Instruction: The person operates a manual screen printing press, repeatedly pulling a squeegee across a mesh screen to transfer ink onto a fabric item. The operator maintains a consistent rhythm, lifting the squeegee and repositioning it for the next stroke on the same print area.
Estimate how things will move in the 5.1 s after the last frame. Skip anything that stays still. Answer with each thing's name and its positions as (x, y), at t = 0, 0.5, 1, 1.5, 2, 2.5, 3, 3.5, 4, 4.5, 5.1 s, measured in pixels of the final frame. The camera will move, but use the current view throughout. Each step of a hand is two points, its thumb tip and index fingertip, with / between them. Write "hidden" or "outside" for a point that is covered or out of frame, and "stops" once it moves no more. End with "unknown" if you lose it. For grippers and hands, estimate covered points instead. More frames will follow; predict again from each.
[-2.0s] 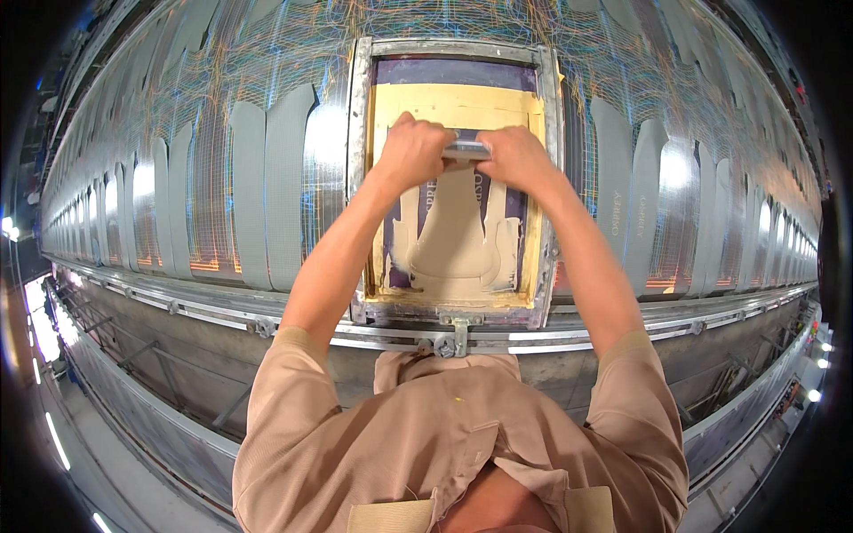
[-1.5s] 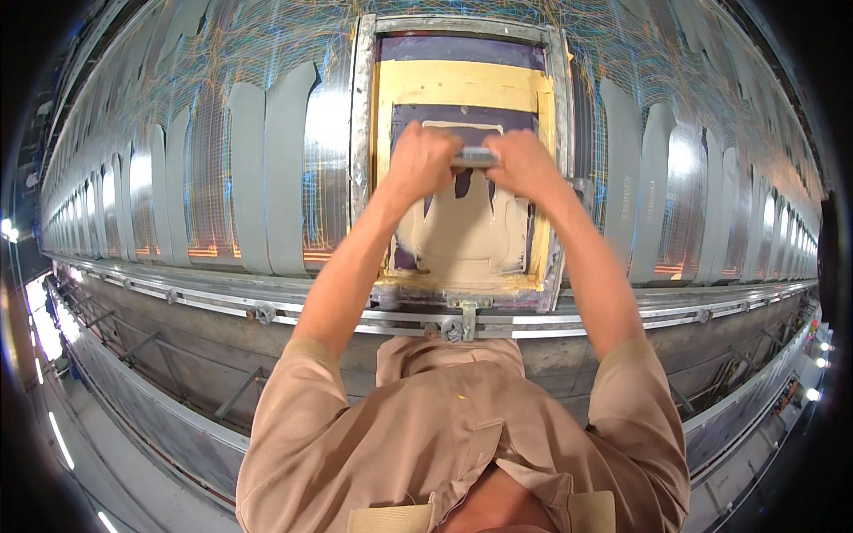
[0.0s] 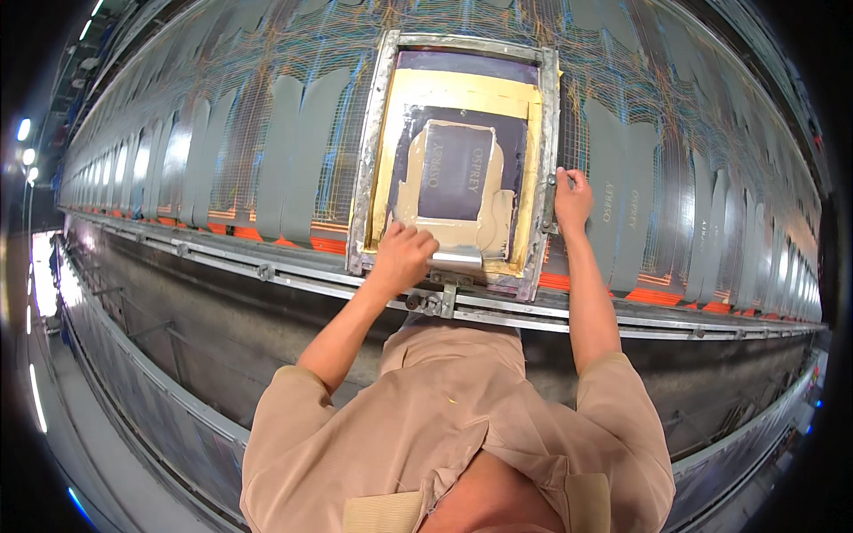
metal-handled squeegee: (453, 261) (466, 175) (468, 126) (459, 218) (472, 119) (459, 229) (466, 236) (446, 234) (454, 234) (467, 120) (452, 232)
metal screen printing frame: (454, 167) (457, 162) (460, 167) (460, 167) (460, 167) (460, 167) (471, 174) (445, 162) (455, 165) stops
left hand: (421, 259)/(432, 249) (433, 173)/(444, 162) (451, 139)/(446, 124) (438, 222)/(441, 209) (456, 130)/(449, 116) (434, 229)/(440, 217) (435, 237)/(441, 223) (418, 234)/(431, 221) (422, 238)/(437, 223) (448, 131)/(448, 119) (432, 236)/(438, 222)
right hand: (559, 170)/(560, 180) (526, 152)/(534, 145) (482, 138)/(486, 130) (475, 231)/(478, 216) (484, 133)/(487, 122) (464, 241)/(475, 223) (575, 167)/(575, 181) (553, 167)/(553, 174) (559, 176)/(561, 184) (478, 134)/(485, 122) (468, 241)/(473, 229)

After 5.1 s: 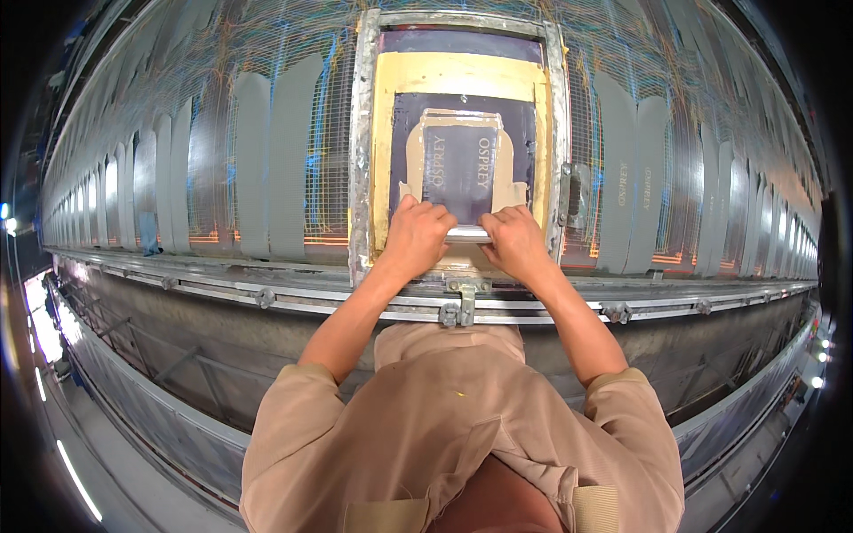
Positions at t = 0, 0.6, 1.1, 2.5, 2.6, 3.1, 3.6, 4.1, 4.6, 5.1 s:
metal-handled squeegee: (467, 235) (470, 107) (469, 226) (296, 249) (295, 221) (293, 120) (294, 224) (298, 114) (296, 188) (306, 231)
metal screen printing frame: (460, 156) (460, 156) (460, 156) (314, 158) (315, 157) (304, 158) (304, 158) (304, 158) (304, 158) (333, 153)
left hand: (445, 241)/(450, 227) (451, 117)/(451, 105) (445, 235)/(447, 222) (276, 252)/(279, 238) (275, 229)/(278, 215) (281, 133)/(281, 124) (280, 231)/(281, 217) (284, 128)/(284, 118) (281, 197)/(280, 188) (285, 238)/(287, 224)
right hand: (484, 241)/(488, 230) (486, 120)/(490, 109) (479, 241)/(485, 221) (400, 139)/(411, 149) (400, 146)/(412, 154) (302, 130)/(310, 118) (309, 226)/(304, 215) (311, 124)/(315, 112) (313, 193)/(309, 182) (412, 144)/(426, 151)

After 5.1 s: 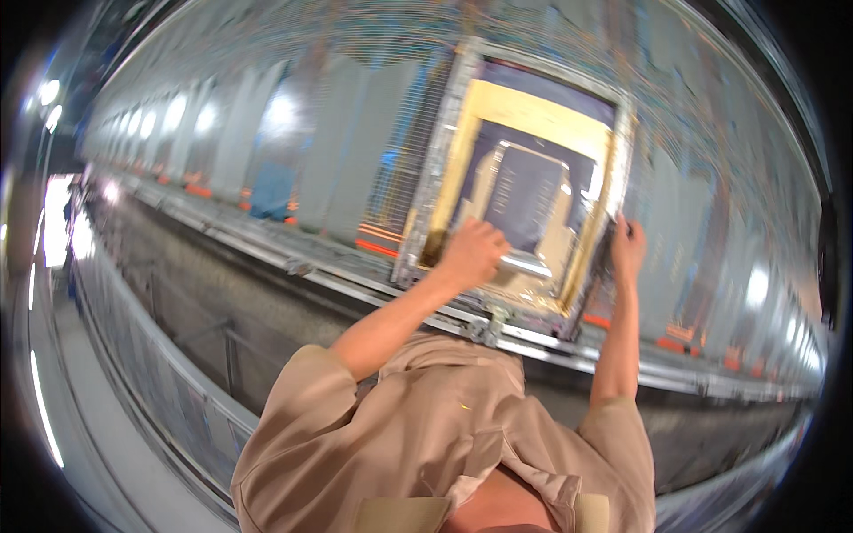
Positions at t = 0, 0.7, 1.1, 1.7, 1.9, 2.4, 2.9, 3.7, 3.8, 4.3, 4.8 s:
metal-handled squeegee: (520, 265) (435, 233) (436, 268) (480, 139) (481, 130) (455, 238) (484, 129) (462, 235) (463, 238) (365, 209) (295, 231)
metal screen printing frame: (522, 189) (453, 162) (460, 175) (466, 167) (466, 167) (466, 167) (466, 167) (468, 171) (471, 174) (390, 152) (335, 144)
left hand: (487, 264)/(500, 251) (424, 234)/(427, 226) (414, 268)/(427, 257) (459, 147)/(456, 137) (463, 139)/(461, 129) (435, 241)/(439, 227) (466, 136)/(462, 127) (434, 235)/(439, 221) (437, 241)/(441, 226) (344, 206)/(349, 198) (280, 229)/(283, 221)
right hand: (619, 216)/(620, 223) (556, 184)/(556, 191) (567, 187)/(569, 194) (486, 147)/(498, 139) (492, 144)/(499, 137) (473, 245)/(474, 235) (496, 143)/(502, 137) (577, 186)/(589, 189) (579, 192)/(585, 201) (486, 157)/(492, 170) (413, 141)/(421, 151)

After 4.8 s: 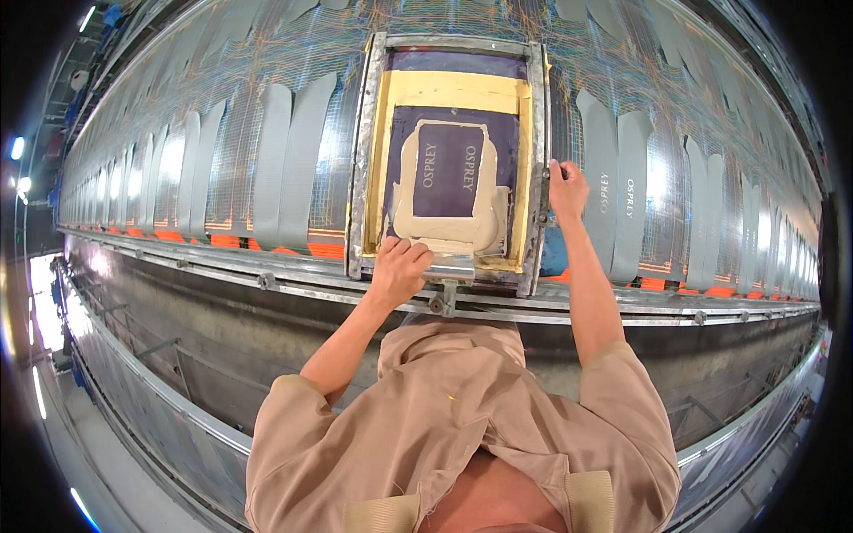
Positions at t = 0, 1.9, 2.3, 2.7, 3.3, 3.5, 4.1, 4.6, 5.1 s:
metal-handled squeegee: (444, 269) (460, 123) (458, 214) (459, 234) (307, 220) (290, 237) (298, 157) (303, 129) (294, 192)
metal screen printing frame: (450, 163) (452, 165) (452, 165) (454, 169) (325, 160) (312, 162) (303, 161) stops
left hand: (418, 269)/(427, 260) (446, 131)/(440, 124) (436, 212)/(438, 203) (432, 235)/(436, 222) (295, 224)/(296, 215) (273, 241)/(274, 231) (280, 164)/(281, 156) (293, 142)/(290, 131) (280, 193)/(279, 185)
right hand: (553, 161)/(555, 170) (471, 134)/(478, 127) (467, 219)/(476, 208) (556, 165)/(562, 176) (410, 143)/(420, 153) (383, 142)/(395, 152) (338, 132)/(355, 127) (313, 142)/(316, 132) (309, 196)/(306, 185)

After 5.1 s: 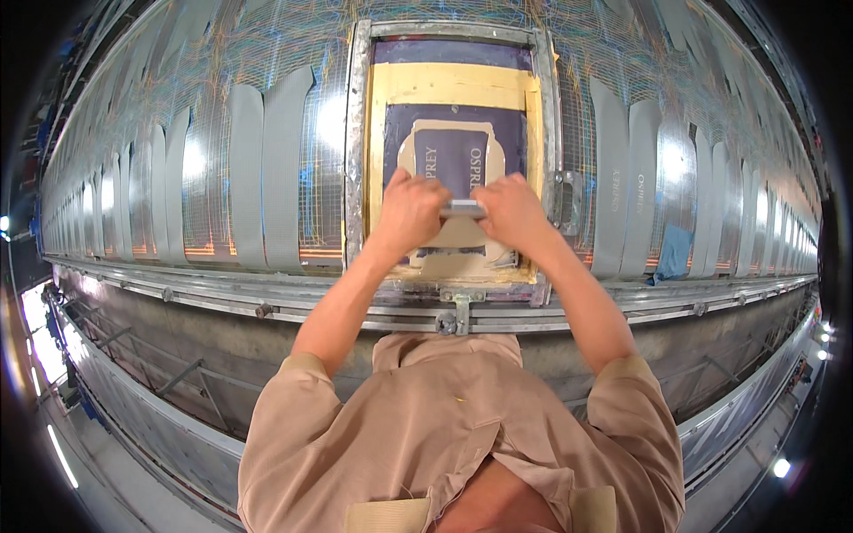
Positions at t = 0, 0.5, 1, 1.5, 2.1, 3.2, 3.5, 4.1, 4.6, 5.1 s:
metal-handled squeegee: (462, 209) (460, 111) (463, 238) (463, 244) (281, 260) (284, 136) (284, 239) (285, 123) (287, 222) (290, 241)
metal screen printing frame: (452, 164) (452, 164) (452, 164) (455, 164) (299, 166) (286, 170) (286, 170) (286, 170) (286, 170) (311, 168)
left hand: (439, 210)/(441, 200) (444, 121)/(438, 112) (435, 238)/(441, 230) (430, 247)/(435, 235) (263, 267)/(264, 256) (274, 152)/(267, 142) (269, 242)/(268, 231) (275, 135)/(269, 126) (274, 224)/(268, 212) (271, 247)/(269, 236)
right hand: (483, 215)/(482, 201) (477, 126)/(482, 114) (474, 246)/(476, 223) (574, 156)/(571, 170) (388, 145)/(396, 155) (298, 148)/(300, 137) (301, 243)/(297, 231) (297, 134)/(303, 122) (300, 227)/(299, 212) (395, 153)/(410, 156)

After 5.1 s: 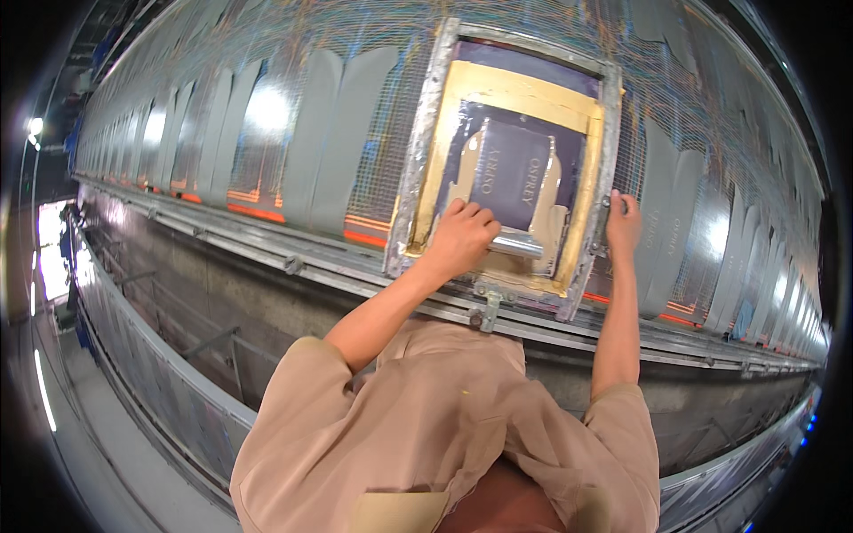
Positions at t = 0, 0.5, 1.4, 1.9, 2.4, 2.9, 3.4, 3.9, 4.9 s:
metal-handled squeegee: (513, 245) (373, 203) (365, 122) (363, 126) (363, 135) (372, 101) (351, 202) (343, 202) (292, 184)
metal screen printing frame: (508, 171) (390, 139) (351, 133) (351, 133) (351, 133) (351, 133) (339, 136) (358, 132) (305, 130)
left hand: (480, 244)/(489, 233) (354, 205)/(359, 195) (343, 128)/(344, 119) (349, 135)/(350, 125) (344, 143)/(347, 131) (357, 113)/(358, 103) (329, 205)/(332, 192) (319, 203)/(326, 192) (274, 187)/(278, 174)
right hand: (613, 193)/(616, 198) (495, 147)/(499, 153) (387, 113)/(404, 105) (377, 137)/(380, 128) (376, 144)/(381, 136) (382, 113)/(387, 106) (401, 157)/(424, 144) (469, 137)/(471, 150) (394, 132)/(405, 136)

